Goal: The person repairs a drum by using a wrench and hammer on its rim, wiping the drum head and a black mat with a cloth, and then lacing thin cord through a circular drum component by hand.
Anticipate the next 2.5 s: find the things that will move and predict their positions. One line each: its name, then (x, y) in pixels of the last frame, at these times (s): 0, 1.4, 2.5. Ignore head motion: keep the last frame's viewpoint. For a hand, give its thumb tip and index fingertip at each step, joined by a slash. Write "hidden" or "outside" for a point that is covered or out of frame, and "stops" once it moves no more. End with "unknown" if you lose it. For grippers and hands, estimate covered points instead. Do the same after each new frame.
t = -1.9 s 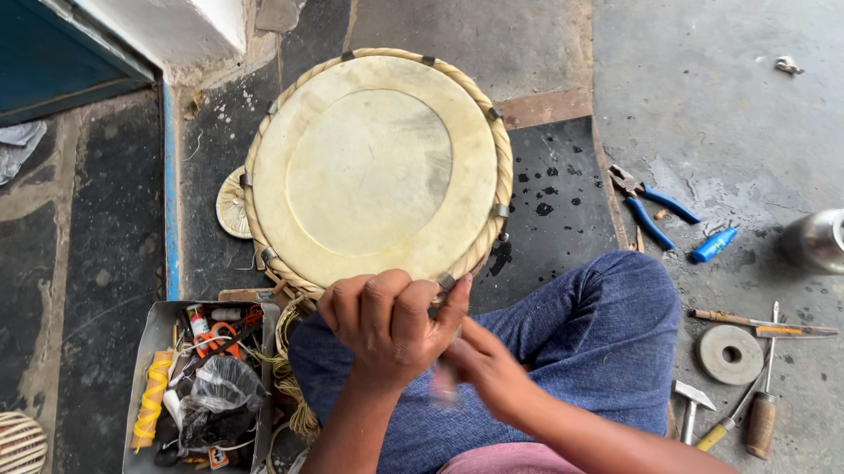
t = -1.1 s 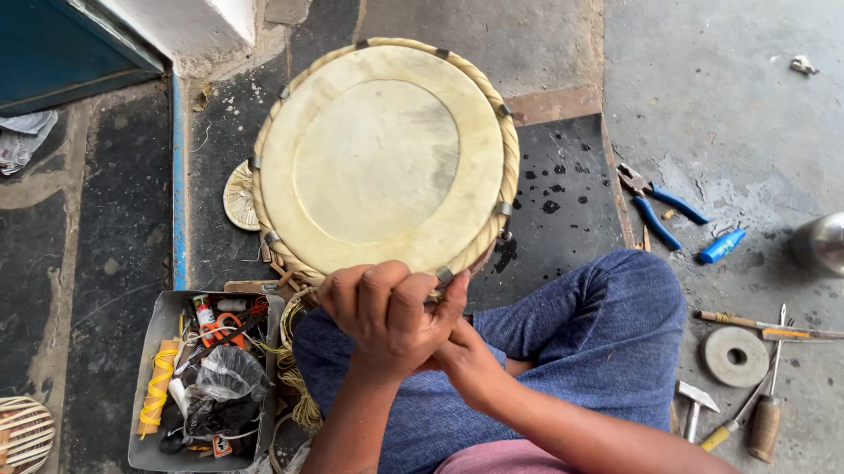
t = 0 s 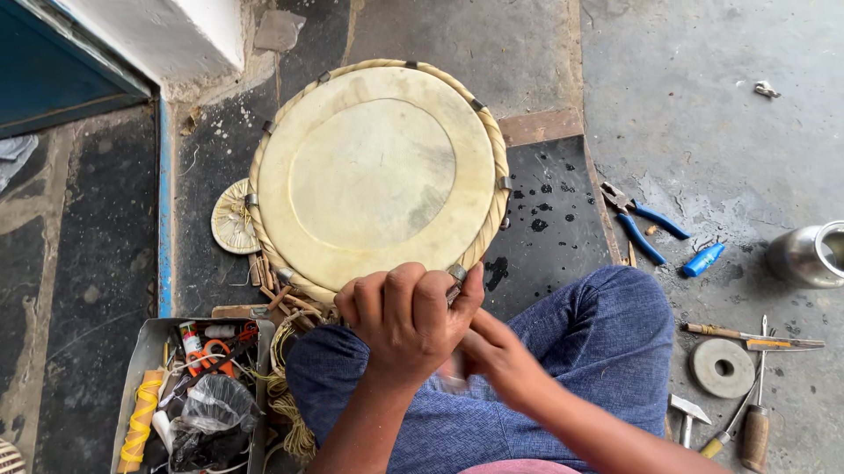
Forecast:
tall red-brown drum with cream head: (378, 182) (388, 176) (400, 182)
small steel wrench: (452, 373) (545, 323) (681, 390)
left hand: (478, 264)/(439, 286) (474, 285)/(432, 266) (567, 322)/(579, 206)
right hand: (460, 328)/(446, 320) (557, 332)/(561, 352) (675, 365)/(683, 371)

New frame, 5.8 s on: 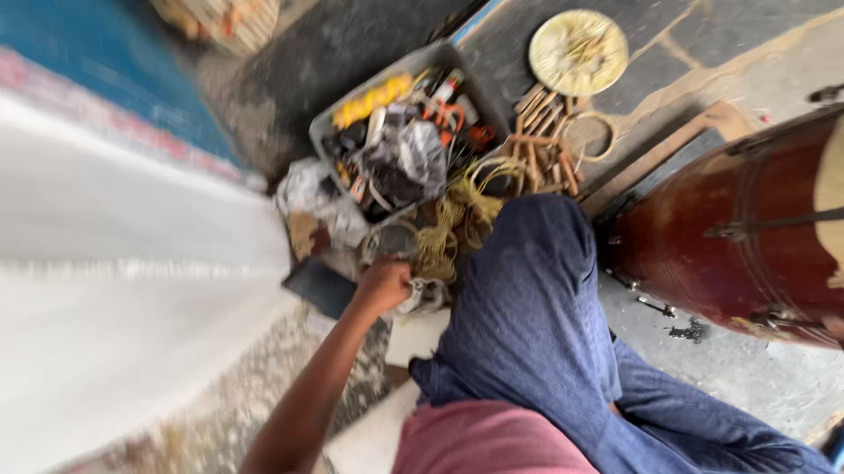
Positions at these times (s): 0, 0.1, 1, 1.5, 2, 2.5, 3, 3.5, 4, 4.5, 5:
tall red-brown drum with cream head: (738, 237) (738, 237) (738, 237) (785, 361) (805, 357) (800, 384) (772, 378) (781, 374) (759, 364) (742, 326) (754, 338)
off-white wiping cloth: (422, 295) (426, 269) outside outside outside outside outside outside outside outside outside
left hand: (404, 285)/(403, 278) (419, 277)/(412, 273) outside outside outside outside outside outside outside outside outside

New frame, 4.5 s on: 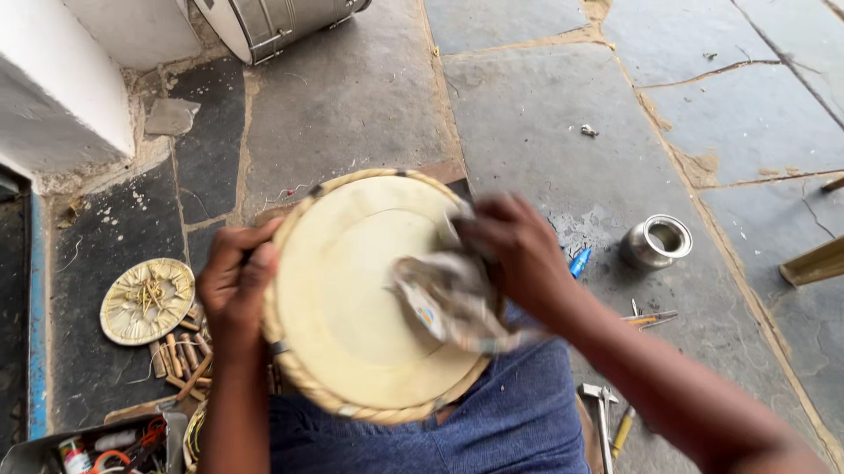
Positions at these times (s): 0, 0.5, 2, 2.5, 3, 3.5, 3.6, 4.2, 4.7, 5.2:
tall red-brown drum with cream head: (380, 295) (386, 292) (380, 237) (387, 264) (640, 166) (719, 53) (735, 31) (705, 68) (635, 136) (635, 136)
off-white wiping cloth: (451, 296) (479, 322) (599, 406) stops
black rubber mat: (494, 258) (494, 258) (494, 258) (494, 258) (494, 258) (494, 258) (494, 258) (494, 258) (494, 258) (371, 279)
left hand: (282, 251)/(290, 234) (286, 245)/(287, 227) (258, 185)/(265, 190) (272, 213)/(276, 195) (552, 121)/(537, 104) (635, 29)/(641, 37) (661, 3)/(661, 15) (467, 166)/(464, 167) (290, 327)/(288, 325) (374, 375)/(376, 345)
right hand: (457, 259)/(442, 236) (487, 289)/(476, 268) (507, 295)/(528, 198) (515, 271)/(496, 201) (675, 233)/(671, 211) (756, 120)/(789, 105) (787, 97)/(812, 82) (814, 34)/(831, 38) (627, 255)/(632, 239) (582, 362)/(579, 345)

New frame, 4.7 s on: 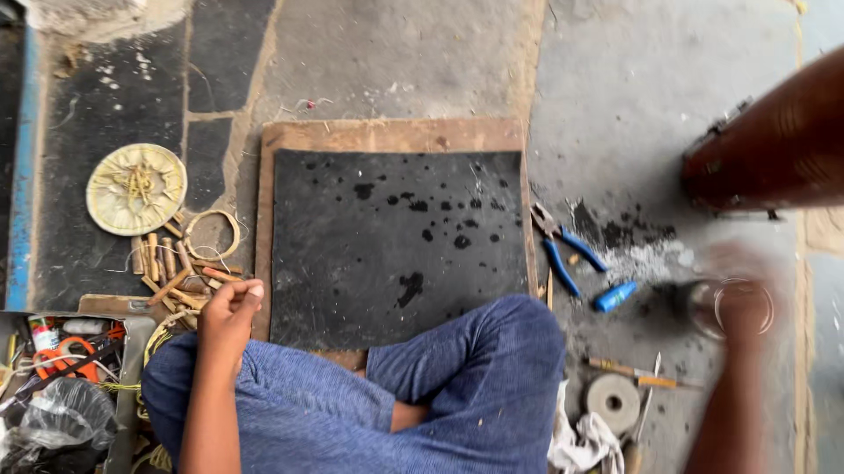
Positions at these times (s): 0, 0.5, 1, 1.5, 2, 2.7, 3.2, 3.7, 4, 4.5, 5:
off-white wiping cloth: (583, 441) (583, 441) (583, 441) (583, 441) (572, 412) (618, 443) outside (682, 423) (705, 389) hidden hidden
black rubber mat: (396, 244) (376, 250) (436, 87) (390, 132) (356, 235) (265, 372) stops
left hand: (264, 286)/(264, 280) (355, 331)/(362, 303) (339, 87)/(339, 69) (372, 198)/(373, 193) (360, 326)/(359, 318) (399, 376)/(370, 337) (378, 427)/(353, 384) (248, 467)/(243, 437) outside (272, 227)/(278, 222) (261, 190)/(304, 191)
right hand: (670, 269)/(684, 251) (571, 399)/(574, 380) (630, 415)/(631, 396) (627, 396)/(626, 380) (589, 414)/(599, 399) (670, 412)/(668, 407) (715, 423)/(710, 425) (472, 303)/(486, 287) (340, 248)/(326, 219) (275, 271)/(267, 203) (297, 287)/(269, 214)

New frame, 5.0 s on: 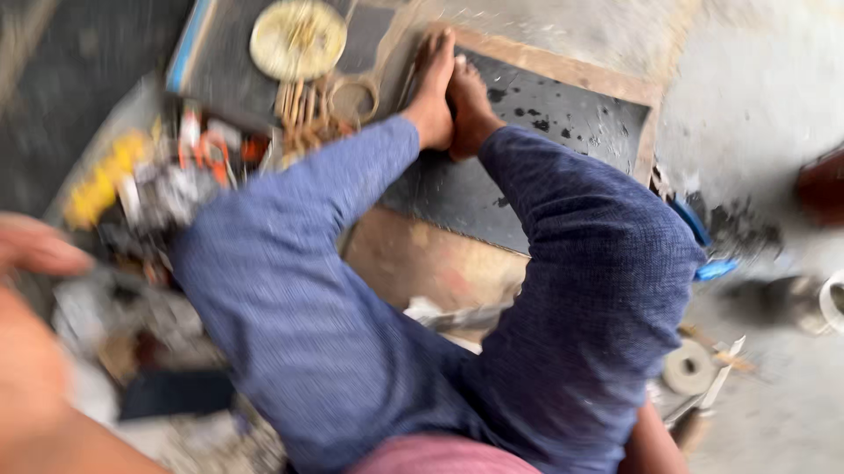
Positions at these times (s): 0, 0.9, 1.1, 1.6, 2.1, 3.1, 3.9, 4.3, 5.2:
off-white wiping cloth: hidden outside (792, 141) (586, 155) (452, 157) (624, 93) (440, 78) (598, 60) (558, 150)
black rubber mat: (527, 138) (527, 138) (527, 138) (527, 138) (526, 129) (518, 117) (524, 121) (515, 123) (505, 130)
left hand: (426, 37)/(449, 62) (442, 103)/(417, 93) (390, 195)/(376, 175) (444, 160)/(439, 157) (425, 201)/(418, 201) (426, 203)/(420, 206) (422, 193)/(410, 178) (415, 190)/(405, 178) (419, 208)/(409, 202)
right hand: (431, 144)/(431, 61) (392, 36)/(403, 28) (486, 62)/(481, 43) (581, 159)/(588, 156) (462, 175)/(445, 146) (601, 115)/(618, 99) (449, 101)/(443, 77) (593, 93)/(605, 61) (558, 169)/(565, 150)

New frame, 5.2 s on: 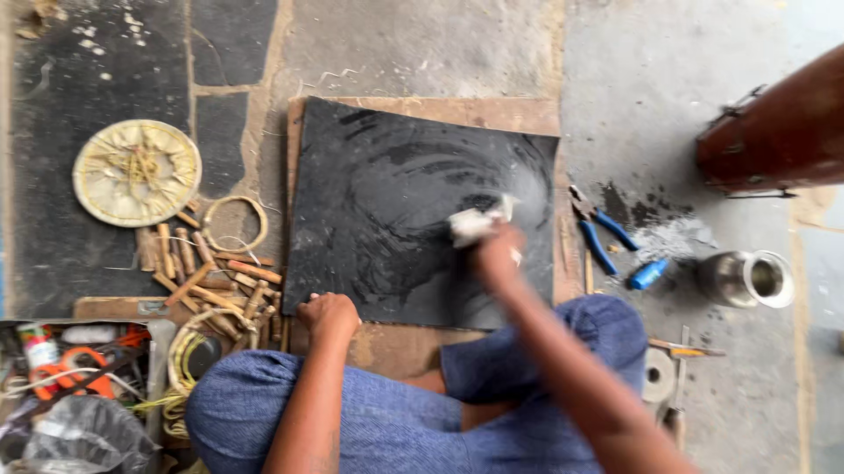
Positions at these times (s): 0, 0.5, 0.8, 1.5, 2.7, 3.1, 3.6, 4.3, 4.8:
off-white wiping cloth: (480, 224) (540, 152) (522, 156) (369, 352) (495, 331) (546, 327) (548, 323) (551, 319) (735, 397)
black rubber mat: (422, 217) (425, 219) (424, 217) (437, 216) (439, 226) stops
small round laced drum head: (137, 172) (137, 172) (137, 172) (137, 172) (137, 172) (137, 172) (150, 149) (211, 127) (350, 260)
left hand: (351, 319)/(340, 311) (356, 316)/(345, 315) (362, 318)/(344, 311) (318, 272)/(319, 273) (325, 277)/(321, 269) (294, 250)/(271, 243) (149, 188)/(123, 194) (176, 166)/(153, 152) (307, 276)/(294, 265)
right hand: (486, 237)/(489, 217) (556, 155)/(549, 154) (539, 166)/(555, 149) (379, 313)/(364, 312) (508, 349)/(501, 330) (575, 338)/(577, 314) unknown

